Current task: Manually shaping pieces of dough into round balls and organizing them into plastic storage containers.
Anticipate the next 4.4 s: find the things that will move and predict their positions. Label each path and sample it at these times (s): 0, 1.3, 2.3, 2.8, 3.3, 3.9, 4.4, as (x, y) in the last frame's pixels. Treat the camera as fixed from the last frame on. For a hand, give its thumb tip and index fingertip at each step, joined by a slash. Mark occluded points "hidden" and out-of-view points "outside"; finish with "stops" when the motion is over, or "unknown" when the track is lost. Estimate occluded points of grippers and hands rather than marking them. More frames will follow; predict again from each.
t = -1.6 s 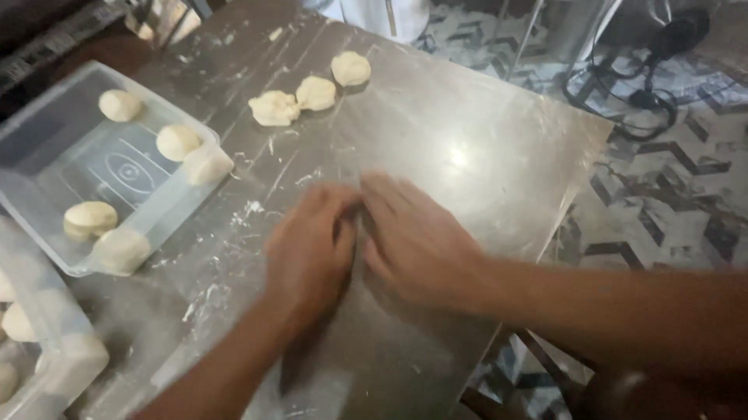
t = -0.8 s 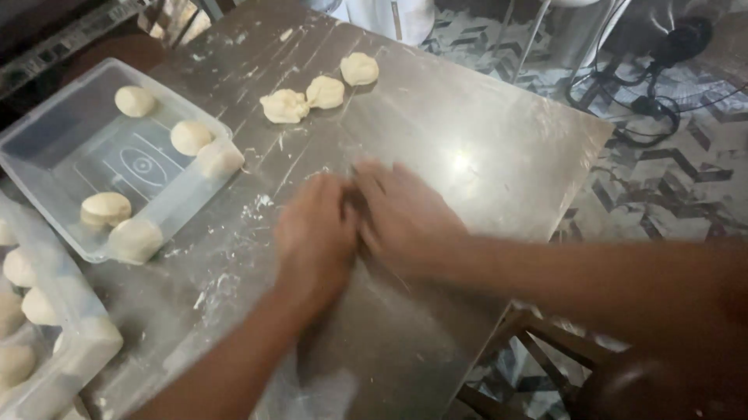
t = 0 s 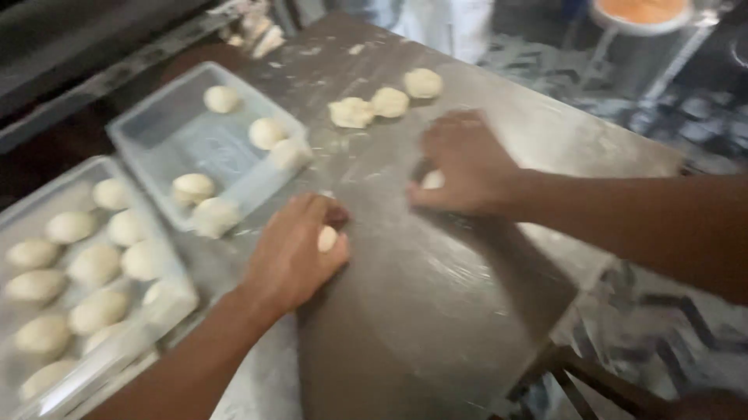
dough ball: (326, 239) (147, 175) (170, 156) stops
dough ball: (432, 180) (211, 130) (243, 110) stops
dough piece: (389, 103) (389, 103) (380, 106) (342, 157) (316, 193) (312, 273) hidden
dough piece: (423, 83) hidden (415, 125) (427, 177) (429, 195) (476, 177) (390, 232)
left hand: (342, 240)/(340, 218) (161, 183)/(148, 167) (343, 191)/(349, 189) (362, 136)/(377, 149) (330, 187)/(329, 218) (320, 284)/(323, 250) (377, 231)/(381, 213)
right hand: (416, 195)/(433, 173) (229, 141)/(202, 123) (388, 123)/(389, 115) (383, 149)/(385, 160) (422, 171)/(410, 182) (458, 151)/(474, 180) (382, 234)/(387, 184)

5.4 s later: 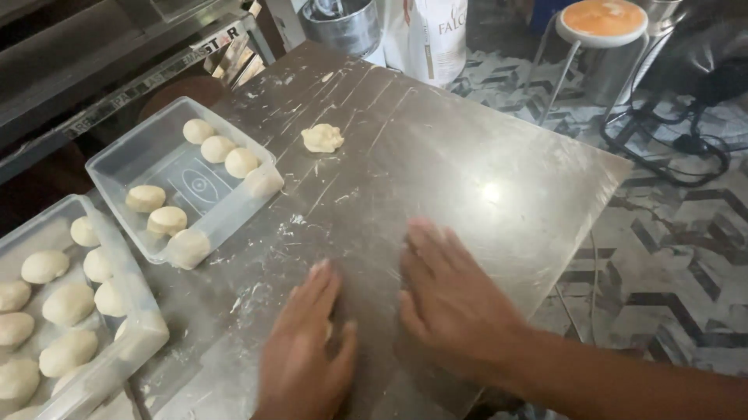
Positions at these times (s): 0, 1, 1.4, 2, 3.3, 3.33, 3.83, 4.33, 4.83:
dough piece: hidden (315, 314) hidden hidden hidden hidden hidden (298, 256) (153, 173)
dough piece: hidden hidden hidden (440, 273) (400, 203) (406, 192) (422, 200) (439, 208) (260, 167)
left hand: (343, 315)/(328, 266) (331, 315)/(313, 269) (354, 193)/(338, 174) (330, 286)/(339, 257) (341, 211)/(331, 201) (332, 209)/(320, 201) (351, 239)/(343, 228) (320, 265)/(297, 238) (171, 180)/(148, 173)
right hand: (406, 292)/(408, 243) (412, 290)/(403, 240) (370, 211)/(377, 168) (434, 283)/(439, 246) (385, 205)/(394, 186) (393, 196)/(404, 178) (360, 259)/(349, 240) (421, 228)/(436, 200) (244, 187)/(255, 139)

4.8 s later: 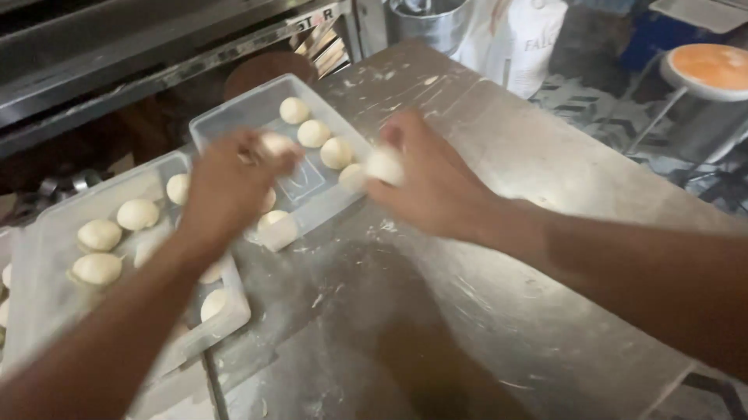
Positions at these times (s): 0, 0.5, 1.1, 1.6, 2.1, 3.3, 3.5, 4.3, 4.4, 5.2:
dough piece: (276, 147) (196, 108) (206, 119) (215, 128) stops
dough piece: (385, 166) (263, 146) (285, 182) (287, 168) (300, 158) stops
left hand: (298, 159)/(270, 146) (196, 123)/(169, 103) (229, 121)/(232, 120) (253, 160)/(259, 161) (285, 171)/(283, 176) (424, 205)/(409, 171) (422, 205)/(411, 172) (403, 201)/(407, 179) (400, 204)/(408, 178) (384, 205)/(396, 173)
right hand: (371, 184)/(390, 138) (264, 156)/(270, 121) (280, 196)/(289, 170) (284, 162)/(292, 151) (326, 111)/(323, 107) (454, 233)/(469, 196) (447, 198)/(460, 165) (433, 234)/(461, 190) (436, 201)/(456, 162) (424, 193)/(440, 161)

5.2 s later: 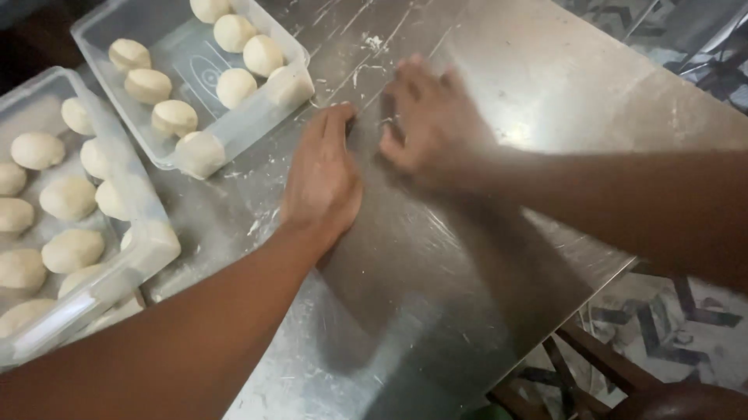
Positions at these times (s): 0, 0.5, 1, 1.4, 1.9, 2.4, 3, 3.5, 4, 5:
clear plastic container: (192, 68) (192, 68) (192, 68) (192, 68) (192, 68) (192, 68) (192, 68) (195, 99) (279, 87) outside
dough ball: (147, 85) (147, 85) (147, 85) (147, 85) (147, 85) (147, 85) (147, 85) (147, 85) (217, 92) outside
dough ball: (234, 33) (234, 33) (234, 33) (234, 33) (234, 33) (234, 33) (234, 33) (234, 33) (320, 52) (399, 308)
dough piece: (129, 55) (129, 55) (129, 55) (129, 55) (129, 55) (129, 55) (129, 55) (129, 55) (207, 58) (190, 355)
dough piece: (236, 87) (236, 87) (236, 87) (236, 87) (236, 87) (236, 87) (236, 87) (236, 87) (313, 111) outside
dough piece: hidden hidden (488, 137) (463, 139) (433, 141) (404, 143) (174, 68) (181, 82) (268, 73) (318, 377)
left hand: (338, 152)/(350, 110) (330, 158)/(344, 122) (329, 145)/(338, 119) (321, 153)/(329, 118) (327, 215)/(331, 170) (328, 217)/(323, 180) (329, 222)/(312, 179) (325, 223)/(318, 185) (334, 240)/(336, 242) outside
right hand: (384, 132)/(402, 90) (408, 211)/(405, 172) (478, 144)/(482, 108) (373, 128)/(374, 77) (354, 194)/(344, 146) (404, 169)/(421, 130) (190, 84)/(217, 77) (281, 79)/(285, 73) (366, 91)/(369, 93) (462, 375)/(450, 324)

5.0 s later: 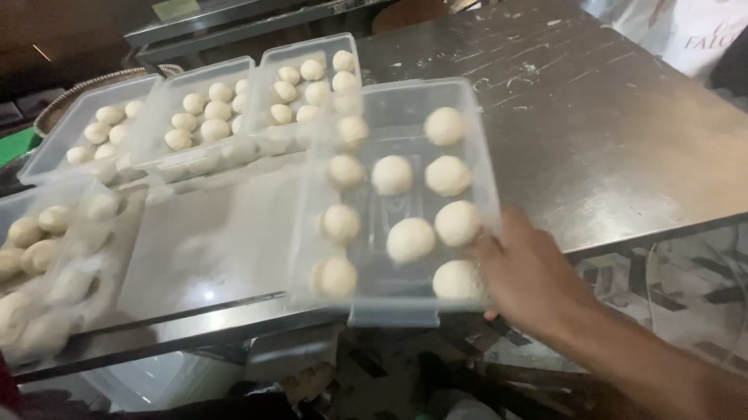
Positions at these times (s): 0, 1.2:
clear plastic container: (395, 198) (208, 258)
dough ball: (344, 171) (172, 254)
dough ball: (448, 175) (269, 226)
dough piece: (348, 131) (175, 217)
dough piece: (410, 240) (238, 290)
dough piece: (392, 175) (218, 242)
left hand: (213, 384)/(222, 390) outside
right hand: (468, 234)/(478, 227) (301, 211)/(330, 245)

